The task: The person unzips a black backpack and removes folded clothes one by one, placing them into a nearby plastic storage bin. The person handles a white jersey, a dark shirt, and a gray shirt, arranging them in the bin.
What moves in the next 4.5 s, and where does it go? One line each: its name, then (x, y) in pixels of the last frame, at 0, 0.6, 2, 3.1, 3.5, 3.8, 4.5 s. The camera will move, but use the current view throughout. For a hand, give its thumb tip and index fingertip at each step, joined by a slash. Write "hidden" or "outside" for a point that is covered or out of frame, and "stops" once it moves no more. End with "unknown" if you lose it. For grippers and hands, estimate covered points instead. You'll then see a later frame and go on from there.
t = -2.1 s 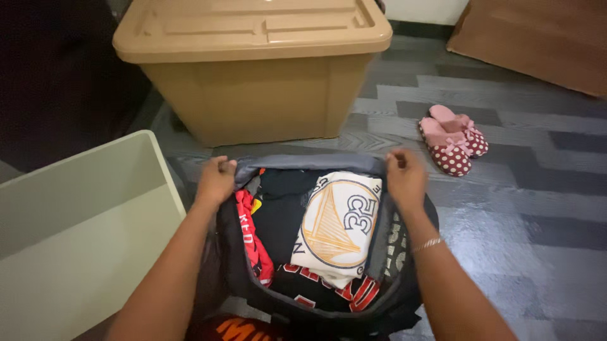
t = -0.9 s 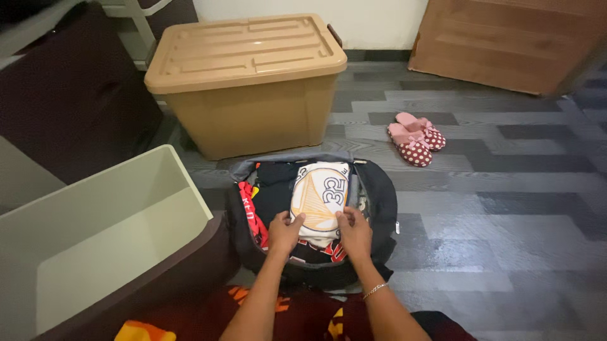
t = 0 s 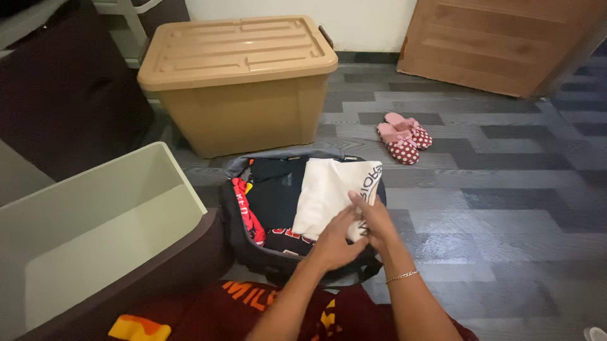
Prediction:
white Golden State jersey: (336, 197) (337, 190) (318, 166) (298, 179) (301, 132) (257, 116) (312, 203)
left hand: (366, 241)/(361, 213) (300, 203)/(308, 200) (272, 203)/(294, 193) (262, 194)/(290, 176) (263, 200)/(298, 187) (279, 210)/(314, 188) (225, 173)/(267, 167)
right hand: (353, 194)/(354, 191) (345, 187)/(343, 173) (307, 139)/(304, 128) (286, 166)/(271, 155) (290, 95)/(289, 87) (258, 76)/(259, 70) (351, 222)/(348, 217)

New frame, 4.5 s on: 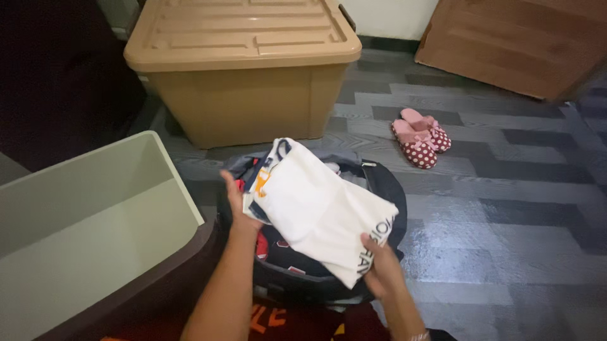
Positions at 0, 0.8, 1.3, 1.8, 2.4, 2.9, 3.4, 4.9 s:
white Golden State jersey: (320, 210) (303, 202) (292, 195) (287, 192) (289, 194) (293, 193) (295, 192) (201, 229)
left hand: (224, 173)/(271, 167) (326, 269)/(290, 219) (266, 205)/(267, 199) (259, 195)/(236, 185) (300, 189)/(284, 163) (296, 182)/(284, 163) (282, 180)/(275, 166) (163, 234)/(190, 212)
right hand: (363, 238)/(359, 229) (336, 218)/(335, 206) (322, 187)/(330, 178) (322, 196)/(336, 181) (300, 203)/(306, 179) (314, 204)/(324, 190) (310, 201)/(313, 203) (218, 278)/(207, 270)

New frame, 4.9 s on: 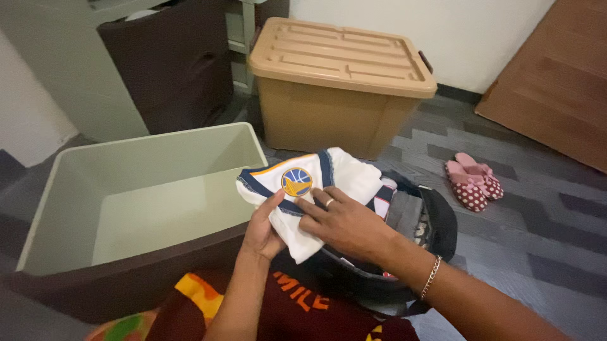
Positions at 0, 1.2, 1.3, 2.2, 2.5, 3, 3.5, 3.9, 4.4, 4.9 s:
white Golden State jersey: (308, 194) (198, 143) (196, 142) (210, 160) (206, 159) (210, 161) stops
left hand: (276, 193)/(293, 184) (176, 147)/(172, 136) (173, 147)/(169, 138) (198, 158)/(193, 153) (199, 157)/(197, 155) (188, 162)/(171, 165) (216, 195)/(215, 187) (209, 157)/(207, 157) (194, 155)/(174, 137) (195, 163)/(188, 157)
right hand: (321, 231)/(314, 222) (230, 142)/(229, 124) (224, 139)/(226, 124) (231, 151)/(241, 138) (225, 145)/(222, 125) (222, 164)/(220, 153) (239, 186)/(233, 175) (234, 166)/(234, 152) (230, 162)/(230, 143) (217, 143)/(224, 147)

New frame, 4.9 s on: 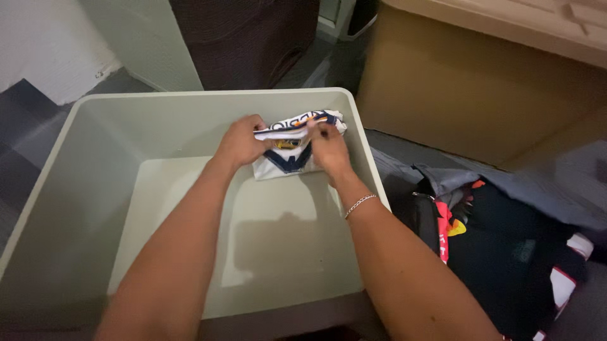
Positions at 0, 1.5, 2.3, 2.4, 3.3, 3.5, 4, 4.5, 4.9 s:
white Golden State jersey: (295, 144) (262, 136) (300, 143) (298, 145) (294, 143) (293, 142) (295, 147) (300, 158) (300, 158)
left hand: (270, 146)/(261, 135) (263, 134)/(260, 117) (299, 143)/(303, 123) (299, 138)/(305, 114) (270, 191)/(284, 153) (274, 192)/(285, 154) (315, 186)/(303, 157) (347, 185)/(343, 173) (433, 239)/(420, 214)
right hand: (307, 122)/(313, 126) (320, 132)/(332, 107) (316, 177)/(308, 158) (319, 177)/(307, 150) (312, 171)/(317, 132) (308, 176)/(316, 133) (317, 179)/(324, 144) (473, 200)/(422, 183) (559, 265)/(489, 232)

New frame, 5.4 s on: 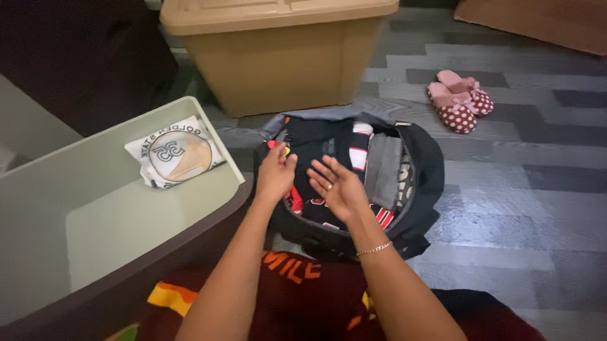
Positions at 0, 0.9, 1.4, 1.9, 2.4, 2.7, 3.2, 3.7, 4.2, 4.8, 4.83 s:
black T-shirt with colorful print: (318, 150) (322, 155) (333, 151) (367, 157) (367, 174) (362, 159) (337, 169) (330, 170) (354, 161) (334, 169) (334, 169)
left hand: (294, 156)/(282, 144) (314, 142)/(293, 129) (320, 135)/(309, 124) (356, 187)/(369, 158) (350, 187)/(338, 158) (331, 154)/(346, 146) (319, 170)/(333, 171) (311, 172)/(308, 165) (315, 171)/(321, 160) (310, 173)/(292, 152) (315, 175)/(299, 154)
right hand: (334, 161)/(323, 157) (354, 186)/(347, 179) (354, 188)/(345, 183) (390, 147)/(361, 138) (376, 148)/(352, 138) (361, 138)/(350, 123) (373, 160)/(376, 154) (378, 162)/(362, 161) (393, 150)/(382, 148) (358, 177)/(359, 167) (350, 176)/(351, 164)

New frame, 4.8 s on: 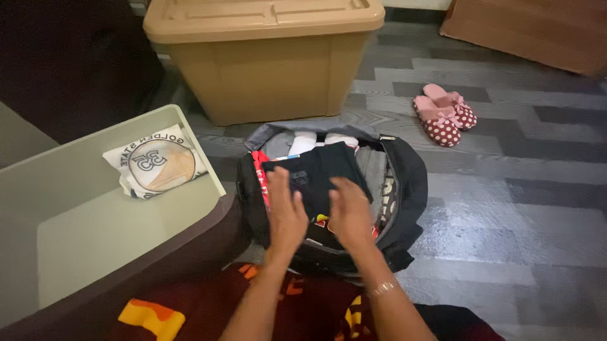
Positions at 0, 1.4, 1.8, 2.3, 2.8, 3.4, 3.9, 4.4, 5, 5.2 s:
black T-shirt with colorful print: (316, 187) (312, 190) (326, 191) (326, 201) (322, 206) (323, 208) (321, 207) (325, 207) (324, 206) (319, 207)
left hand: (297, 192)/(282, 170) (296, 190)/(280, 191) (307, 186)/(286, 174) (296, 198)/(282, 196) (289, 177)/(282, 172) (299, 194)/(287, 176) (318, 215)/(308, 191) (303, 204)/(299, 192) (319, 195)/(308, 173) (312, 208)/(300, 188)
right hand: (333, 194)/(334, 181) (340, 178)/(358, 174) (355, 195)/(362, 187) (367, 214)/(377, 213) (348, 175)/(363, 176) (344, 184)/(346, 170) (323, 212)/(328, 185) (355, 200)/(359, 181) (333, 188)/(341, 166) (328, 206)/(332, 182)

